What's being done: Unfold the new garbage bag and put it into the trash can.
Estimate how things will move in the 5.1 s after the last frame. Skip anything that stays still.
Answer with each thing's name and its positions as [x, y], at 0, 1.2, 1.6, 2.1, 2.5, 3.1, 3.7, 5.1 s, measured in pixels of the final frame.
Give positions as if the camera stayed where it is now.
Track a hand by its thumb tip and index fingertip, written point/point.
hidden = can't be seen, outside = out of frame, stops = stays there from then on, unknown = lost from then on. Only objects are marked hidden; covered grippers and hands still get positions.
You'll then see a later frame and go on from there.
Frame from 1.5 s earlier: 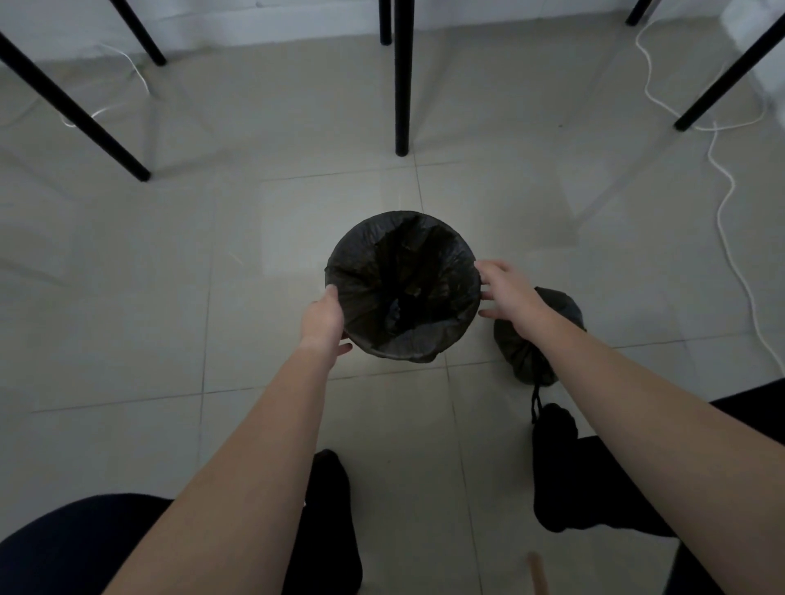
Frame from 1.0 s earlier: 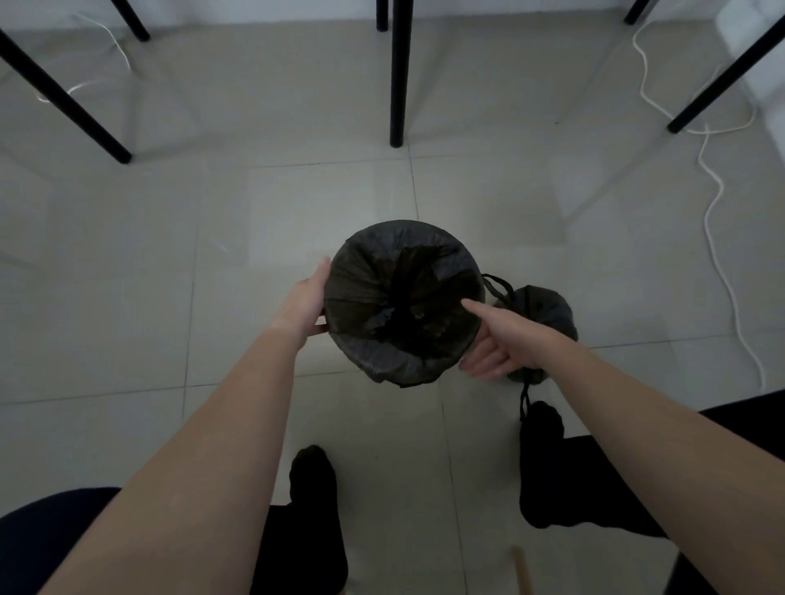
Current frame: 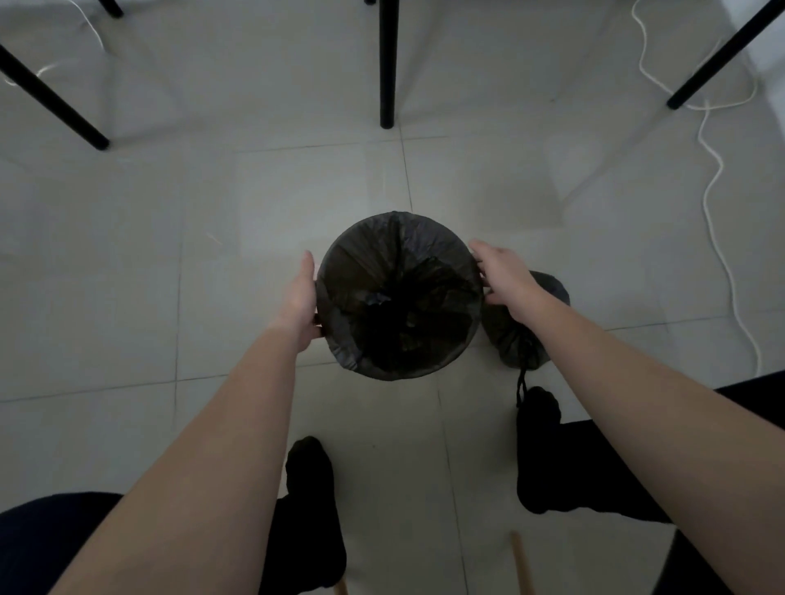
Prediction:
small round trash can: [399, 296] [400, 335] [403, 345] stops
open black bin liner: [399, 296] [398, 332] [398, 328] [401, 334] [397, 332] [408, 339] [410, 339] [402, 343]
left hand: [308, 253]/[345, 285] [321, 259]/[338, 275] [393, 350]/[384, 325] [372, 368]/[361, 358] [386, 391]/[357, 323] [374, 366]/[363, 334] [359, 376]/[354, 347] [383, 399]/[368, 391]
right hand: [471, 243]/[462, 265] [471, 273]/[457, 300] [429, 350]/[418, 324] [440, 352]/[440, 346] [438, 348]/[439, 307] [427, 401]/[434, 368] [465, 363]/[462, 336] [429, 382]/[432, 372]

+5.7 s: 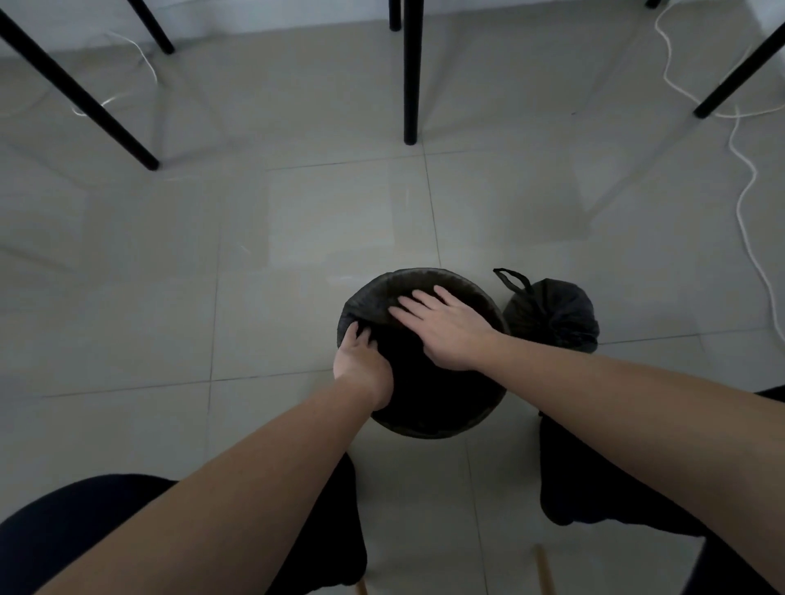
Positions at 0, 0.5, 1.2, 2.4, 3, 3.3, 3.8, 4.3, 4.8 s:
small round trash can: [422, 353] [422, 353] [422, 353] [422, 353] [415, 323] [418, 318] [417, 315] [417, 312] [405, 314]
open black bin liner: [417, 353] [419, 340] [414, 338] [420, 333] [412, 325] [417, 320] [416, 316] [416, 312] [408, 309]
left hand: [381, 379]/[381, 348] [399, 375]/[388, 369] [398, 377]/[394, 373] [366, 318]/[382, 316] [332, 301]/[346, 313] [343, 305]/[348, 295] [342, 334]/[353, 315] [346, 324]/[339, 319] [430, 323]/[435, 302]
right hand: [424, 338]/[397, 301] [432, 321]/[410, 286] [416, 323]/[403, 313] [466, 291]/[459, 283] [486, 287]/[474, 305] [473, 280]/[468, 292] [499, 304]/[480, 305] [496, 306]/[495, 295] [575, 346]/[580, 332]

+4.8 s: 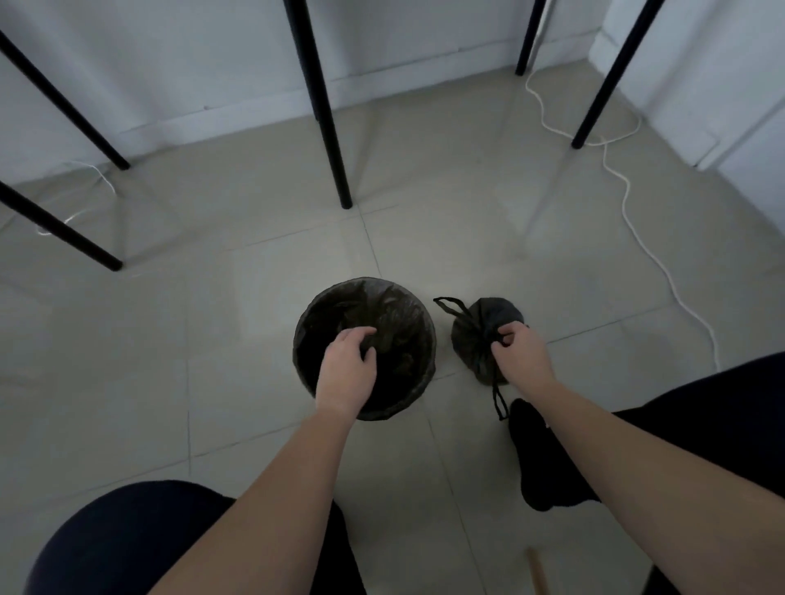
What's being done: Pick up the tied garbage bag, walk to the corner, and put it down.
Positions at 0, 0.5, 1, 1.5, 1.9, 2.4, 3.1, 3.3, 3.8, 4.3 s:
tied black garbage bag: [486, 339] [486, 339] [503, 326] [497, 332] [504, 327] [519, 350] [471, 362] [448, 350] [380, 321] [361, 288]
left hand: [370, 350]/[372, 331] [475, 351]/[485, 335] [470, 328]/[491, 319] [477, 329]/[490, 324] [491, 325]/[501, 321] [511, 322]/[514, 313] [452, 308]/[456, 297] [415, 296]/[418, 282] [333, 259]/[343, 249] [330, 251]/[336, 244]
right hand: [497, 346]/[501, 333] [531, 368]/[539, 353] [491, 356]/[502, 342] [493, 353]/[498, 344] [510, 343]/[506, 337] [536, 327]/[531, 315] [490, 307]/[487, 292] [470, 291]/[457, 273] [381, 245]/[375, 237] [364, 249]/[360, 240]

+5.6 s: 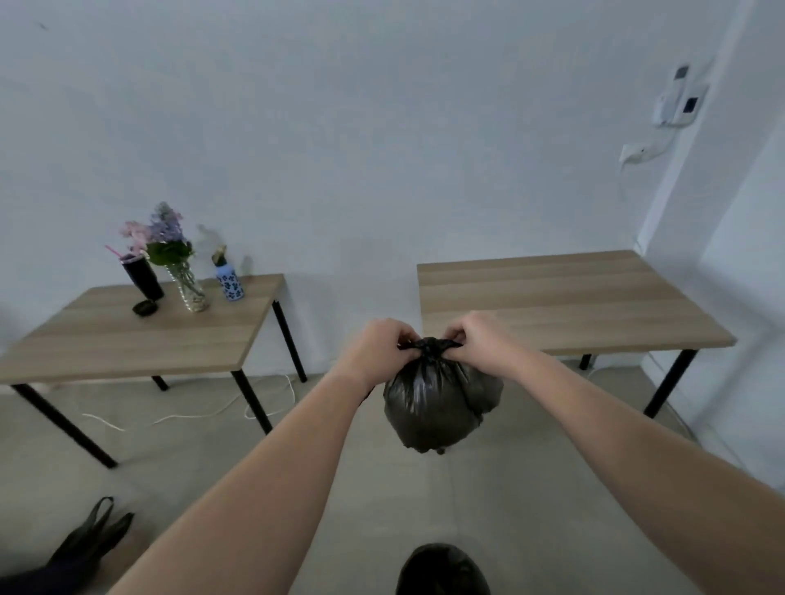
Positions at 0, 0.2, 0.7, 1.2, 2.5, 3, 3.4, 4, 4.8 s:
tied black garbage bag: [438, 396] [415, 361] [315, 336] [183, 359] hidden hidden hidden hidden hidden
left hand: [417, 352]/[419, 349] [392, 312]/[394, 309] [288, 286]/[292, 280] [128, 319]/[136, 314] unknown
right hand: [443, 356]/[443, 351] [420, 318]/[425, 314] [320, 291]/[326, 288] [176, 312]/[179, 307] unknown

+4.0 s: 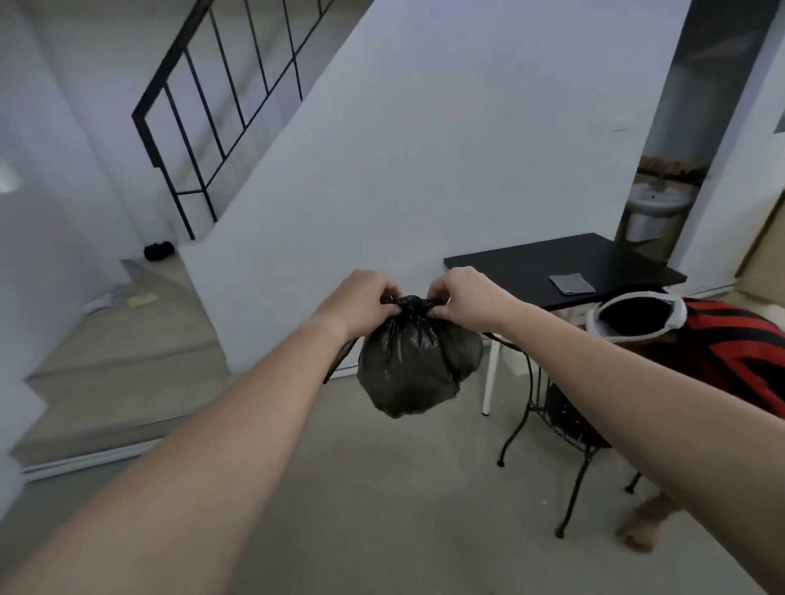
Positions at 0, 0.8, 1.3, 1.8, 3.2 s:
tied black garbage bag: [416, 358] [330, 267] [303, 242] [309, 253] [329, 370]
left hand: [398, 310]/[402, 307] [316, 239]/[318, 238] [294, 221]/[296, 221] [300, 241]/[301, 241] [322, 366]/[325, 364]
right hand: [430, 312]/[432, 310] [335, 237]/[336, 237] [309, 222]/[309, 220] [313, 240]/[312, 240] [334, 362]/[332, 363]

